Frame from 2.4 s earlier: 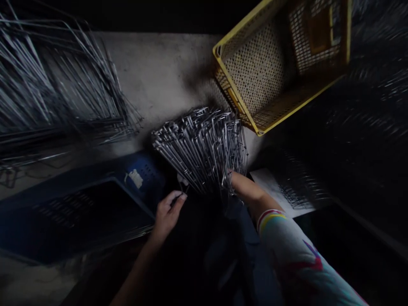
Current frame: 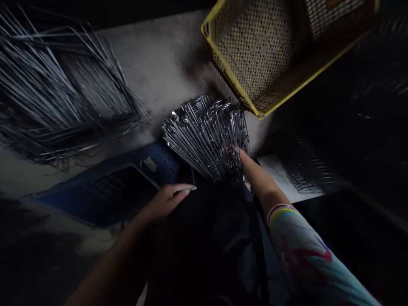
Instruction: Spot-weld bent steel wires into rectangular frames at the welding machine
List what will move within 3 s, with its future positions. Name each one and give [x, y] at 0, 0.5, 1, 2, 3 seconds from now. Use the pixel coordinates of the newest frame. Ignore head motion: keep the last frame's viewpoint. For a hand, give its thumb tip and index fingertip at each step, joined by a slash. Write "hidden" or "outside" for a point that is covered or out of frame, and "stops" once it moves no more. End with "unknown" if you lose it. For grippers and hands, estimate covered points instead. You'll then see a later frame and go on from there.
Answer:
bundle of bent steel wires: hidden hidden [213, 136] [227, 139] [227, 141]
bent steel wire: [193, 184] [202, 200] [197, 184] [216, 187] [240, 185]
left hand: [188, 191]/[195, 189] [198, 199]/[196, 201] [193, 192]/[192, 191] [216, 186]/[210, 190] [236, 191]/[239, 179]

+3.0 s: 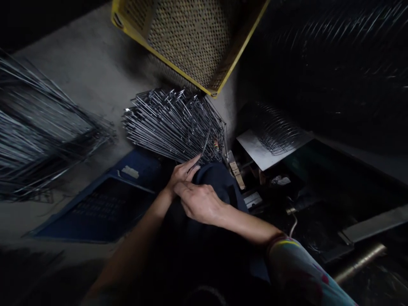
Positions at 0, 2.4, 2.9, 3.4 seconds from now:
left hand: [199, 166]/[203, 156] [202, 152]/[206, 156] [199, 151]/[203, 157] [197, 152]/[202, 157]

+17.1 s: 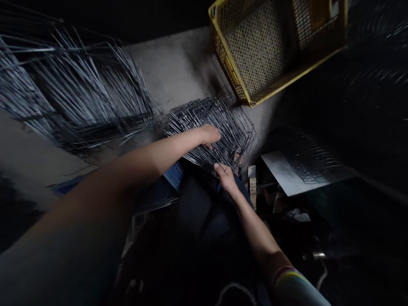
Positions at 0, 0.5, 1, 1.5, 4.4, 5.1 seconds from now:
bundle of bent steel wires: [210, 132] [208, 134] [198, 140] [202, 136] [201, 138] [204, 135]
left hand: [210, 147]/[209, 144] [210, 162]/[214, 160] [206, 161]/[211, 163] unknown
right hand: [212, 162]/[217, 172] [216, 154]/[219, 164] [210, 158]/[212, 171] [202, 165]/[202, 160] [222, 152]/[223, 151] [220, 147]/[223, 151]

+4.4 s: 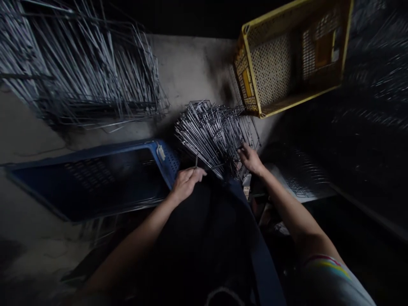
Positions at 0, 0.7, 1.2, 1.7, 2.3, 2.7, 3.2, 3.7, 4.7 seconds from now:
left hand: [205, 169]/[207, 178] [225, 161]/[231, 161] [223, 163]/[225, 165] unknown

